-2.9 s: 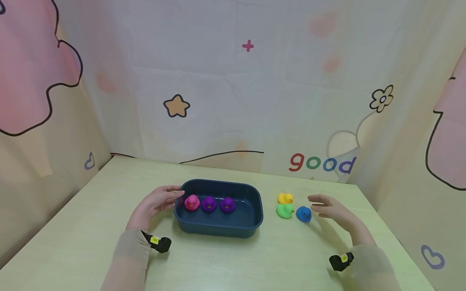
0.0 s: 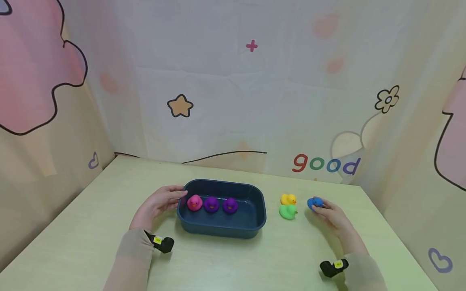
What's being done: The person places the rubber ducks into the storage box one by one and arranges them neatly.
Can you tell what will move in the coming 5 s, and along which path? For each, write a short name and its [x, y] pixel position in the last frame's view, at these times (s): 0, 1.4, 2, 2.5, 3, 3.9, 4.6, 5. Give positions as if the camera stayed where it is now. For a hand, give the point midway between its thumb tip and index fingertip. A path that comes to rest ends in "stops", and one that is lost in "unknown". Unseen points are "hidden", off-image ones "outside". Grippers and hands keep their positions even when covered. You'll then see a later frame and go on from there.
blue rubber duck: [315, 203] [245, 175] [210, 190] [197, 207] [192, 212] [193, 216] stops
right hand: [310, 198] [247, 172] [212, 187] [199, 202] [195, 208] [198, 213] [213, 201] [254, 189]

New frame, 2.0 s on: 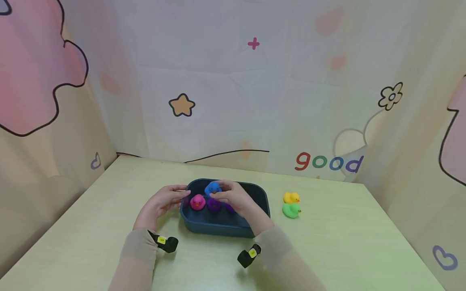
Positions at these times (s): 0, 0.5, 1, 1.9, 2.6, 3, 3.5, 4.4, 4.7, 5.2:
blue rubber duck: [213, 189] [200, 207] [195, 212] [196, 216] stops
right hand: [215, 186] [202, 201] [198, 208] [201, 213] [216, 201] [257, 188] [288, 190] [292, 203] stops

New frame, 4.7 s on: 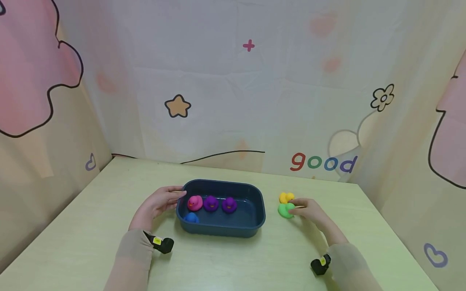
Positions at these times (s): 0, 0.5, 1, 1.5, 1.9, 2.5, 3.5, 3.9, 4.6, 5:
green rubber duck: [286, 210] [287, 208] [287, 214] [288, 215] [288, 215] [288, 215] [291, 209] [289, 199] [264, 187] [239, 189]
right hand: [287, 203] [288, 200] [288, 207] [289, 201] [291, 200] [287, 209] [288, 204] [286, 195] [263, 183] [239, 186]

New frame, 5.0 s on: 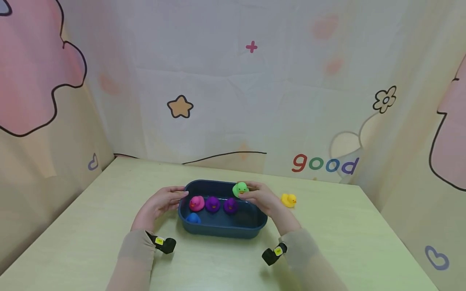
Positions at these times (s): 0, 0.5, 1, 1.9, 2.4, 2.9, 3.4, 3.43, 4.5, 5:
green rubber duck: [240, 190] [218, 205] [211, 214] [210, 218] stops
right hand: [241, 186] [218, 201] [211, 210] [213, 214] [222, 211] [262, 187] [287, 184] [288, 185] [287, 196] [290, 194]

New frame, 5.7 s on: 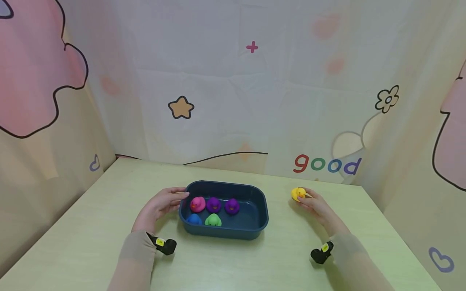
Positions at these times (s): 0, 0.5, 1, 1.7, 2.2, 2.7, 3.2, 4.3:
yellow rubber duck: [299, 194] [293, 196] [283, 190] [252, 194] [237, 207] [232, 217] [231, 220] [232, 222]
right hand: [296, 189] [291, 191] [283, 185] [253, 190] [238, 203] [232, 213] [234, 216] [252, 199]

